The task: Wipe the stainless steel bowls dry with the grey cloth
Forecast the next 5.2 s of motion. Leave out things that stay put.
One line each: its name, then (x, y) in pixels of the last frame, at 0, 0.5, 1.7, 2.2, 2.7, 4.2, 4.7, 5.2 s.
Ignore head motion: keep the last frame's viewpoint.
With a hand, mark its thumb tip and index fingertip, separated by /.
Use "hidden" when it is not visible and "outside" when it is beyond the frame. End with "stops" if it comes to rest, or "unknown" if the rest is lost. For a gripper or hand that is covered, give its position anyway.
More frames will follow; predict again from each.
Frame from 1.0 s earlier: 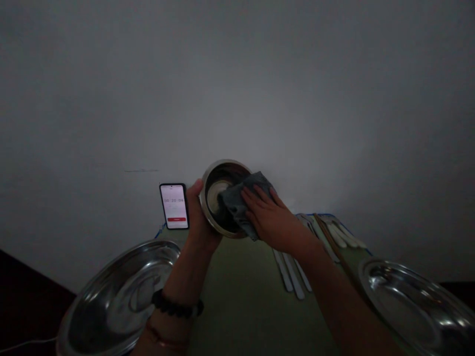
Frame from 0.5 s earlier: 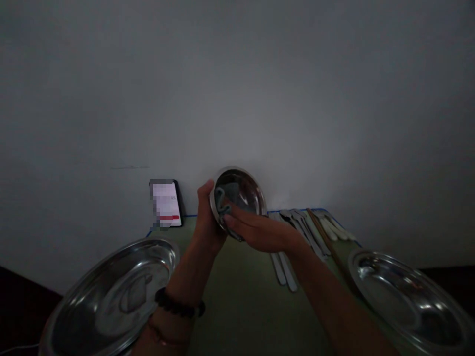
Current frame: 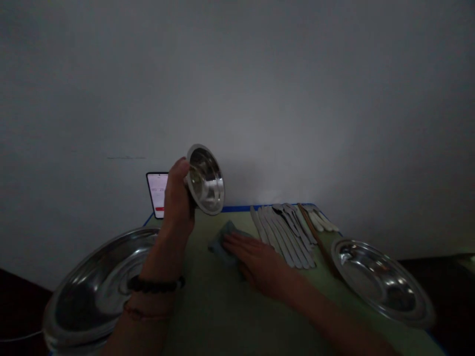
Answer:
small steel bowl: (246, 203) (256, 214) (311, 255) hidden hidden hidden hidden hidden
grey cloth: (226, 243) (232, 285) stops
wide-rimmed steel bowls: (381, 281) (381, 281) (387, 267) (308, 255) (364, 260) (380, 281) stops
large steel bowl with grey label patch: (108, 285) (108, 285) (108, 285) (108, 285) (108, 285) (97, 303) (100, 305) (197, 240)
right hand: (238, 266)/(222, 246) (280, 228)/(271, 221) (390, 239)/(389, 233) (322, 235)/(313, 224) (377, 237)/(370, 227) (218, 288)/(211, 270) (217, 284)/(210, 269) (239, 225)/(223, 235)

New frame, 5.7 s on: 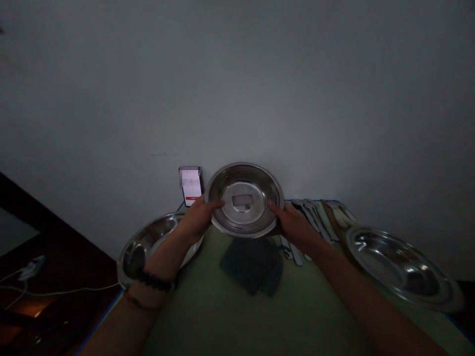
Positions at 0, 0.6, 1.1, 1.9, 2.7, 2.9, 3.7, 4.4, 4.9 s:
grey cloth: (252, 264) (247, 259) (306, 201) (265, 204) (271, 205) (271, 209) (269, 220) (273, 217) (273, 217)
large steel bowl with grey label patch: (244, 200) (240, 202) (247, 212) (260, 227) (251, 218) (245, 214) (250, 210) (255, 206) (256, 203)
left hand: (224, 203)/(226, 193) (224, 207)/(224, 199) (226, 216)/(230, 212) (241, 219)/(239, 215) (234, 216)/(229, 206) (227, 215)/(220, 209) unknown
right hand: (269, 202)/(261, 205) (250, 296)/(240, 262) (315, 195)/(314, 199) (269, 203)/(269, 190) (268, 199)/(268, 200) unknown

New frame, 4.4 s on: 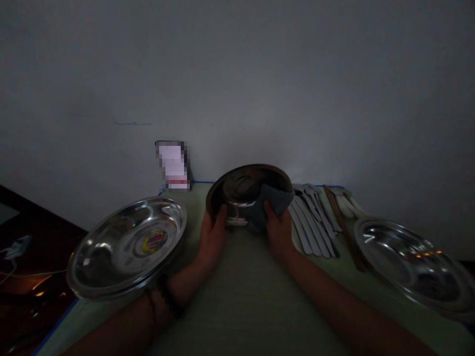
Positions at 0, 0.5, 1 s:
left hand: (228, 204)/(229, 204) (233, 208)/(234, 204) (235, 215)/(231, 205)

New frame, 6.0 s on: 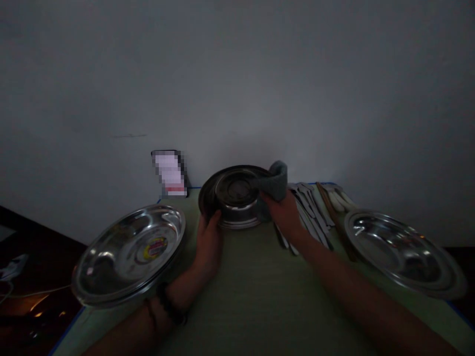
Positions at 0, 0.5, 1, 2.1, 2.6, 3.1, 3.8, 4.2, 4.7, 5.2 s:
grey cloth: (272, 186) (256, 185) (276, 201) (276, 193) (284, 193) (283, 187) (279, 195) (279, 202) (279, 171) (271, 175)
large steel bowl with grey label patch: hidden (251, 218) (235, 232) (265, 168) (263, 172) (252, 214) (246, 201) (243, 201) (238, 206) (240, 195)
right hand: (262, 192)/(266, 182) (270, 195)/(261, 178) (261, 197)/(264, 176) (275, 177)/(275, 173) (276, 180)/(279, 170) (272, 184)/(276, 174) (272, 174)/(275, 177) (269, 181)/(284, 172) (286, 172)/(275, 164) (273, 181)/(279, 158)

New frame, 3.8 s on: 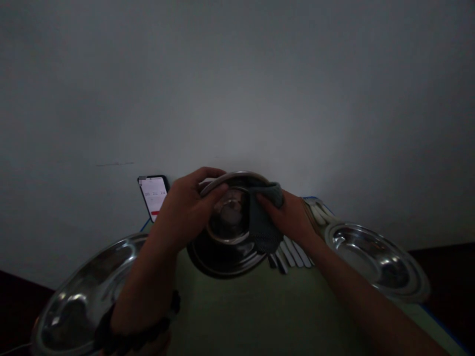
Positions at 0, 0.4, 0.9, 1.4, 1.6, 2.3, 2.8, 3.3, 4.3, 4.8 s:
grey cloth: (264, 216) (265, 221) (261, 194) (255, 197) (258, 197) (278, 192) (250, 184) (258, 192) (267, 208) (269, 196)
large steel bowl with grey label patch: (232, 224) (230, 225) (226, 230) (228, 218) (230, 218) (233, 221) (232, 218) (242, 222) (245, 193) (243, 225)
left hand: (232, 186)/(231, 180) (224, 184)/(225, 182) (224, 190)/(226, 189) (217, 182)/(218, 178) (217, 182)/(218, 177) (217, 187)/(220, 183) (216, 185)/(218, 181) (229, 185)/(232, 180) (233, 187)/(223, 171) (241, 190)/(241, 197)
right hand: (257, 196)/(260, 198) (255, 203)/(268, 192) (268, 194)/(258, 188) (258, 203)/(262, 182) (259, 202)/(264, 188) (275, 185)/(271, 184) (263, 204)/(253, 192) (256, 204)/(269, 177) (260, 202)/(258, 204) (269, 205)/(270, 195)

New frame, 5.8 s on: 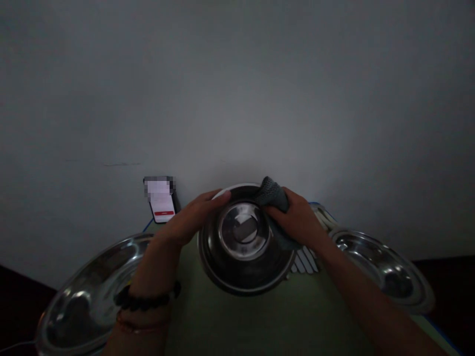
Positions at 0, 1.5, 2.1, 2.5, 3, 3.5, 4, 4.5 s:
grey cloth: (275, 206) (258, 209) (264, 220) (256, 210) (260, 212) (263, 221) (259, 213) (266, 216)
large steel bowl with grey label patch: (247, 238) (239, 224) (240, 220) (235, 227) (236, 233) (234, 227) (236, 223) (235, 221)
left hand: (233, 193)/(246, 195) (227, 221)/(231, 214) (219, 220)/(226, 213) (223, 215)/(230, 202) (225, 218)/(235, 211) (224, 210)/(236, 201) (235, 212)/(244, 199) (229, 206)/(238, 195)
right hand: (267, 205)/(269, 202) (266, 216)/(256, 202) (261, 217)/(258, 214) (258, 217)/(255, 200) (260, 215)/(259, 208) (259, 216)/(263, 213) (264, 216)/(259, 210) (260, 218)/(263, 212)

